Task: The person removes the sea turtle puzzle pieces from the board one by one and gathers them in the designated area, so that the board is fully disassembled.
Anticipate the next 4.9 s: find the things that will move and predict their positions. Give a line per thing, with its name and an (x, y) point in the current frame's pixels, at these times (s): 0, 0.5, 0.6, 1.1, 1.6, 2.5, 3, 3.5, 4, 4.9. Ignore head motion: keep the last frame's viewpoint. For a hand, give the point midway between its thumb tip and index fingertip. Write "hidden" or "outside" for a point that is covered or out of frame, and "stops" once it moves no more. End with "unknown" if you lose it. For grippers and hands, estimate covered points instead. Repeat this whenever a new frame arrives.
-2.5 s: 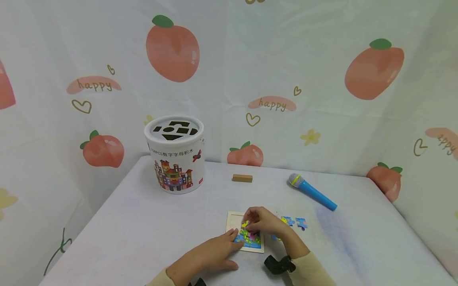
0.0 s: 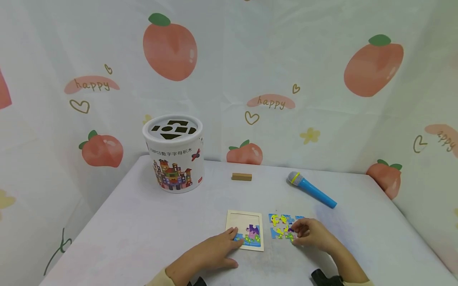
purple puzzle piece: (253, 229) (253, 229) (253, 229) (253, 229) (253, 229) (253, 229) (253, 229) (252, 228) (252, 228) (270, 228)
right hand: (291, 240) (291, 241) (291, 240) (291, 238) (292, 237) (280, 229) (253, 228) (249, 230) (251, 228) (269, 227)

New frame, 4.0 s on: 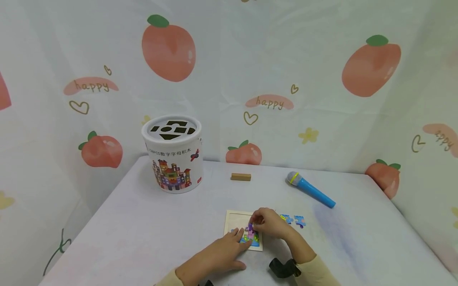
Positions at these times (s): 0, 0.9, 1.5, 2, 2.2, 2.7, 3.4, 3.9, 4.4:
purple puzzle piece: (250, 228) (269, 228) (290, 229) (302, 232) stops
right hand: (249, 228) (268, 226) (290, 228) (304, 232) (307, 233) (305, 233) (308, 238) stops

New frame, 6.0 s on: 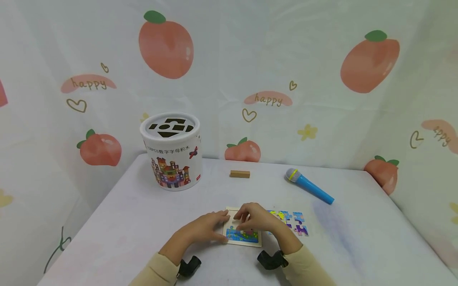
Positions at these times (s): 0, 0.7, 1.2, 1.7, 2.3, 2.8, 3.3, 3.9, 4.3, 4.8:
blue corner puzzle piece: (232, 234) (231, 235) (232, 234) (231, 233) (238, 235) (254, 240) (267, 243) (276, 247) stops
right hand: (233, 226) (229, 232) (230, 232) (230, 230) (237, 231) (254, 235) (266, 239) (274, 243) (276, 250) (275, 249)

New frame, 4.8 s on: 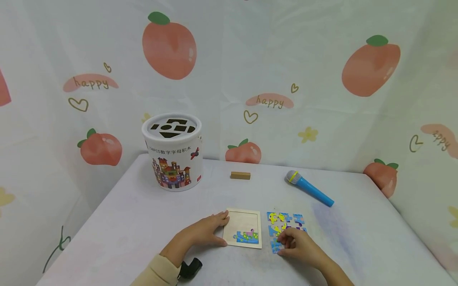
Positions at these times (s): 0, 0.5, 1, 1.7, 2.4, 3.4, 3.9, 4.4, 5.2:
blue and green edge puzzle piece: (243, 237) (243, 237) (243, 237) (243, 237) (243, 237) (243, 237) (242, 237) (243, 237) (268, 241)
right hand: (276, 251) (276, 250) (273, 244) (252, 233) (241, 238) (243, 238) (243, 237) (245, 236) (270, 240)

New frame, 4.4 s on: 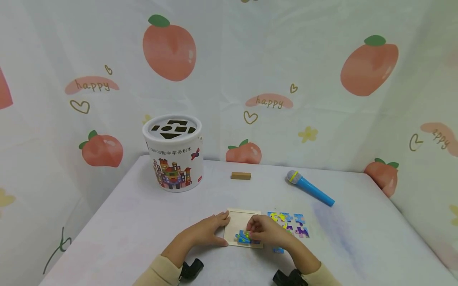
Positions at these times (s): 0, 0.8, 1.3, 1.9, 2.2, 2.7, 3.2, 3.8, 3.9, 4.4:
blue and green edge puzzle piece: (244, 237) (269, 240) (281, 244) (293, 245) stops
right hand: (245, 236) (271, 239) (285, 244) (295, 244) (296, 246) (295, 248) stops

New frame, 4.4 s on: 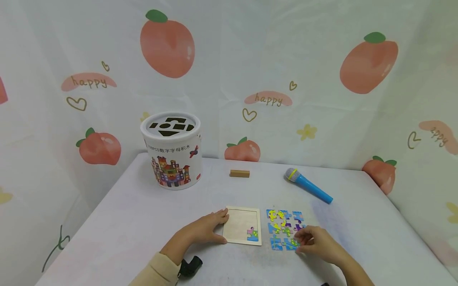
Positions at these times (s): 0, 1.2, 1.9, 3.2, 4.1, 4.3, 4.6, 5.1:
pink, green and blue corner puzzle piece: (253, 234) (253, 234) (253, 235) (252, 235) (286, 236) (293, 237) (301, 239) hidden
right hand: (294, 247) (256, 230) (250, 234) (250, 232) (285, 232) (293, 233) (300, 236) unknown

